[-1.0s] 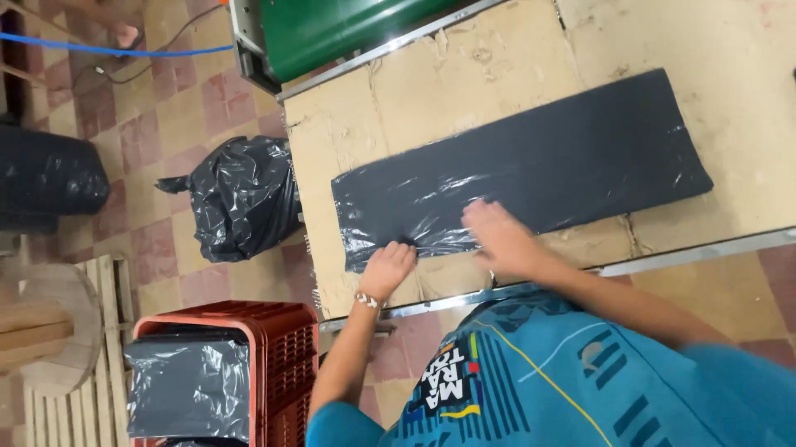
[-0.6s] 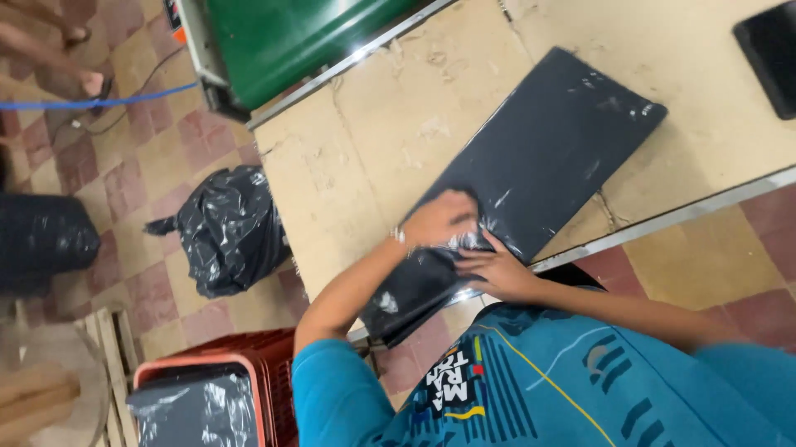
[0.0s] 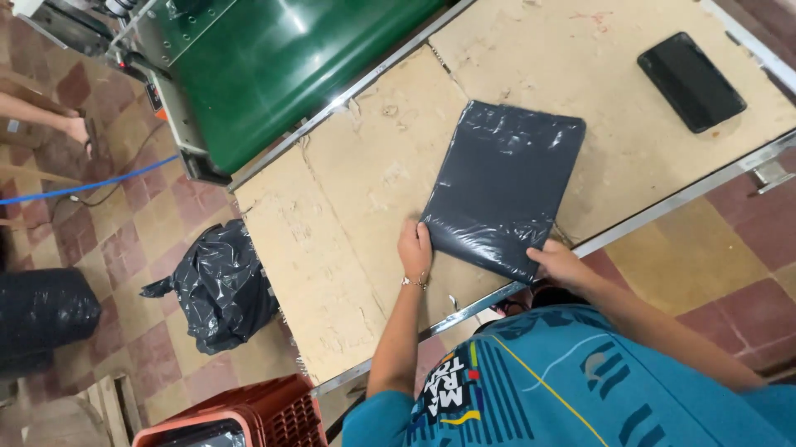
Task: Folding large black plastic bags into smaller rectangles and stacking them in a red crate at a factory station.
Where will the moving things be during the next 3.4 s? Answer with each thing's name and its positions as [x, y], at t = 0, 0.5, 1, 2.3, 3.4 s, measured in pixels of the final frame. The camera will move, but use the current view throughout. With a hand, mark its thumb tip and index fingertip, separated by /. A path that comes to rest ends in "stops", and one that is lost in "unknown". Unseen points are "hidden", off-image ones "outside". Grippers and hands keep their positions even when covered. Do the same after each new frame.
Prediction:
large black plastic bag: [504, 186] [502, 195] [482, 266] outside outside
left hand: [420, 222]/[422, 229] [462, 165]/[435, 160] [448, 272]/[430, 255] outside [320, 414]/[302, 408]
right hand: [524, 247]/[523, 247] [548, 227]/[558, 215] [530, 171]/[527, 144] outside [509, 230]/[503, 222]

